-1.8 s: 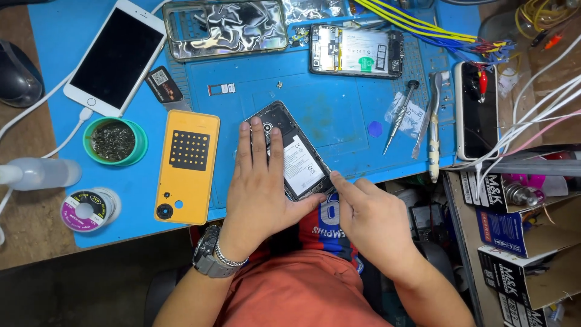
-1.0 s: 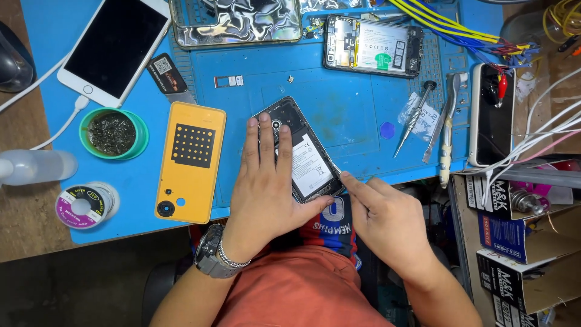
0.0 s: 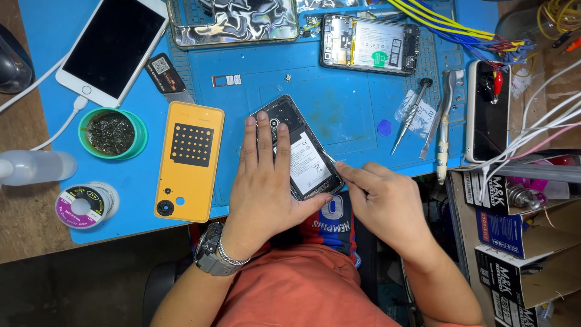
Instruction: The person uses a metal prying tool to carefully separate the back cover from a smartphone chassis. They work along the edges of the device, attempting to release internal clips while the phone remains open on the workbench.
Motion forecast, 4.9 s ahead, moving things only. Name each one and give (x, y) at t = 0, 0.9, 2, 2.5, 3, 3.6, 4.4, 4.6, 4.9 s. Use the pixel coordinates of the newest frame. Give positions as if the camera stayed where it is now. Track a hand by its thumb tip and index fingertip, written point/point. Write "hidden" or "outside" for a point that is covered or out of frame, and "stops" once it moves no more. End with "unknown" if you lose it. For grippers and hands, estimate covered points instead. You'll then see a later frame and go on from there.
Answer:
right hand: (352, 177)/(338, 165) (342, 182)/(335, 161) (353, 187)/(339, 168) (351, 192)/(339, 171) (344, 174)/(336, 159) (347, 178)/(338, 162) (353, 178)/(337, 161) (359, 181)/(339, 163) (356, 175)/(337, 161)

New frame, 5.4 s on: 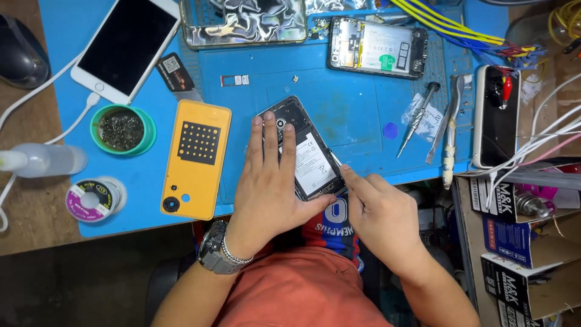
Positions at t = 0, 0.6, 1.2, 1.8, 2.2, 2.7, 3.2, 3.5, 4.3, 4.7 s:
right hand: (355, 186)/(344, 166) (357, 188)/(343, 166) (353, 193)/(343, 167) (349, 189)/(343, 167) (357, 183)/(341, 164) (351, 177)/(337, 156) (349, 190)/(339, 164) stops

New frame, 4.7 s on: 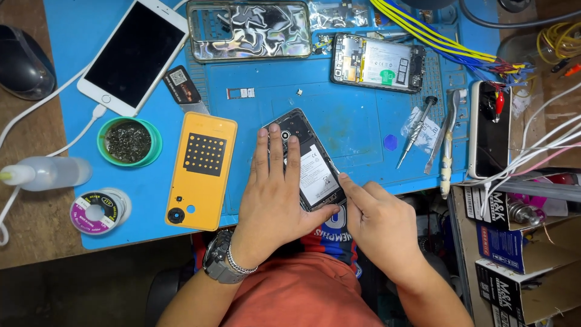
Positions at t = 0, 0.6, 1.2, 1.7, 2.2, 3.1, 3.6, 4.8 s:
thin prying tool with dark tip: (336, 169) (340, 157) (332, 162) (334, 168) (326, 152) (336, 167) (326, 154) (334, 165)
right hand: (353, 194)/(342, 174) (355, 189)/(347, 165) (347, 189)/(337, 168) (351, 199)/(340, 173) (348, 178)/(332, 156) (355, 197)/(342, 171) (344, 183)/(332, 162) (352, 191)/(340, 170)

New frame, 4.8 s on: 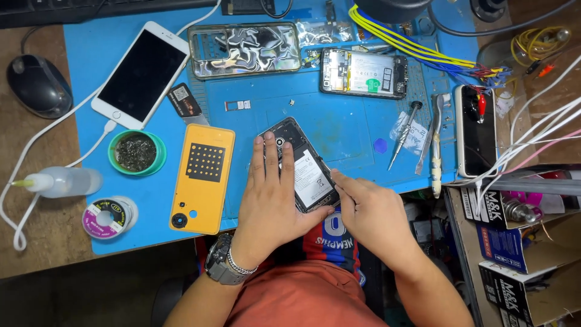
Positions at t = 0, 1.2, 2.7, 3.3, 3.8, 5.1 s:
thin prying tool with dark tip: (327, 167) (325, 163) (322, 162) (314, 149) (324, 147) (318, 156)
right hand: (345, 191)/(332, 172) (345, 185)/(329, 167) (342, 187)/(327, 167) (333, 171)/(318, 155) (342, 173)/(330, 155) (334, 183)/(323, 160)

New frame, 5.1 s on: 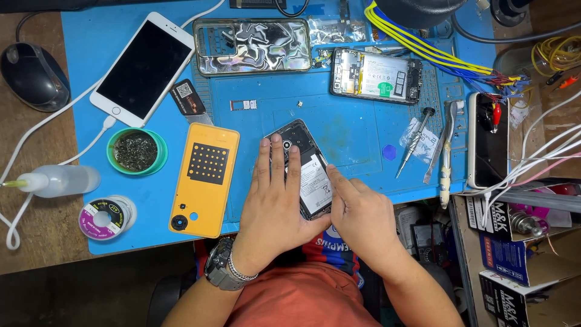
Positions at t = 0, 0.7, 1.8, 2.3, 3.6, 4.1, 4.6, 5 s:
right hand: (339, 190)/(329, 166) (348, 186)/(336, 162) (342, 190)/(331, 167) (342, 182)/(328, 163) (346, 189)/(332, 168) (339, 177)/(328, 159) (342, 189)/(330, 165) (340, 181)/(326, 159)

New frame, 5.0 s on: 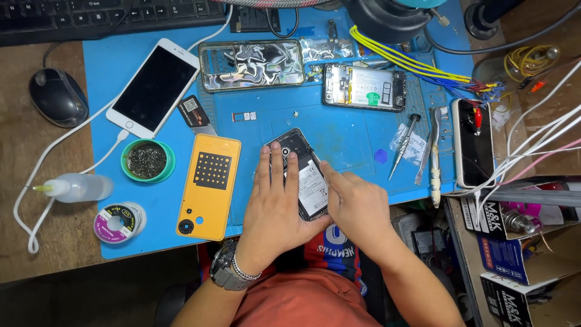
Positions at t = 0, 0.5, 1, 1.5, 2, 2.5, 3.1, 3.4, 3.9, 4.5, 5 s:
thin prying tool with dark tip: (317, 158) (319, 157) (319, 162) (310, 141) (318, 157) (309, 143) (315, 152) (317, 151) (316, 155) (316, 154) (311, 144)
right hand: (335, 183)/(322, 163) (342, 178)/(325, 162) (335, 188)/(322, 171) (325, 163)/(312, 150) (336, 180)/(323, 169) (326, 164)/(312, 152) (332, 173)/(318, 162) (336, 176)/(322, 162) (335, 174)/(322, 167) (336, 176)/(321, 168) (327, 164)/(313, 155)

